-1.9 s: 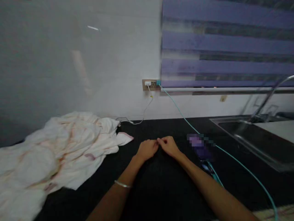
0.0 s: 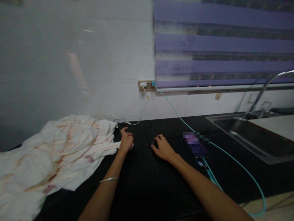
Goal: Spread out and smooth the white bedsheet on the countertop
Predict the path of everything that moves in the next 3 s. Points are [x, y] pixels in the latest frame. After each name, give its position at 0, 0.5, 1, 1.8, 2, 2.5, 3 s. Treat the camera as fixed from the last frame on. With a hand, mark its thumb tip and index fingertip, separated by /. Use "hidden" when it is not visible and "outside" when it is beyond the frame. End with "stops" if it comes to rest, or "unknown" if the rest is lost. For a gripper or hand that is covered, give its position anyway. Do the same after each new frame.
white stained bedsheet: [60, 157] [68, 154] [68, 155] [71, 154] [71, 153] [71, 154] [73, 154]
left hand: [131, 138]/[127, 128] [157, 142]/[155, 132] [155, 140]/[154, 135] [151, 140]/[149, 144] [156, 147]/[159, 148] [158, 152]/[164, 146] [160, 153]/[161, 149]
right hand: [152, 146]/[153, 140] [147, 152]/[148, 138] [154, 145]/[150, 144] [166, 136]/[164, 131] [153, 141]/[151, 136] [149, 143]/[151, 148] [151, 143]/[154, 146]

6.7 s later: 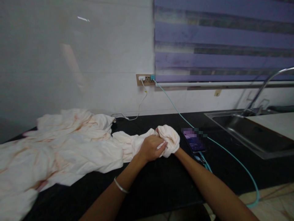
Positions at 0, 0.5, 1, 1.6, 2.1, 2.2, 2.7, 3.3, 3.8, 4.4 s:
white stained bedsheet: [76, 153] [81, 151] [77, 153] [84, 151] [88, 150] [89, 150] [91, 151] stops
left hand: [166, 144]/[162, 148] [142, 130]/[134, 130] [150, 133]/[150, 136] [148, 124]/[148, 127] [169, 146]/[170, 144] [175, 158]/[176, 153] [163, 147]/[150, 153] [176, 161]/[174, 157] [161, 156]/[169, 157] [141, 135]/[143, 138]

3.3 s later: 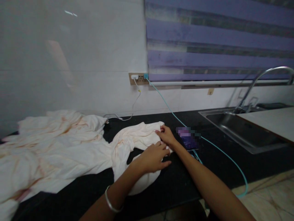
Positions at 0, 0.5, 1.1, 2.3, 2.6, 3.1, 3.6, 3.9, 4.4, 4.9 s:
left hand: [170, 161]/[168, 157] [155, 157]/[163, 157] [134, 135]/[136, 138] [173, 165]/[174, 162] [172, 159]/[174, 159] [176, 172]/[181, 167] [179, 180]/[182, 173] [176, 166]/[173, 169] [167, 156]/[169, 148] [154, 144]/[152, 139]
right hand: [155, 131]/[158, 131] [158, 129]/[160, 129] [160, 131]/[160, 128] [158, 134]/[161, 131] [166, 134]/[166, 130] [160, 136]/[163, 129] [157, 135]/[161, 128] [158, 134]/[163, 127] [160, 133]/[163, 127] [160, 133]/[163, 127]

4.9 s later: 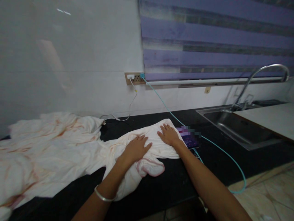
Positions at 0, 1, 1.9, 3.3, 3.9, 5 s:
white stained bedsheet: [84, 155] [84, 156] [85, 156] [93, 154] [83, 153] [80, 145]
left hand: [152, 145]/[150, 139] [150, 139]/[146, 137] [155, 156]/[148, 139] [130, 126]/[127, 125] [140, 189]/[142, 188] [93, 167]/[95, 157]
right hand: [159, 133]/[161, 126] [163, 131]/[167, 125] [167, 129]/[165, 124] [162, 132]/[165, 125] stops

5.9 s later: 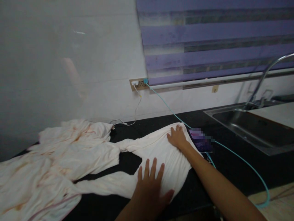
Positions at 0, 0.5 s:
left hand: [170, 193]/[164, 165] [155, 143]/[152, 141]
right hand: [168, 135]/[173, 128] [166, 133]/[168, 124]

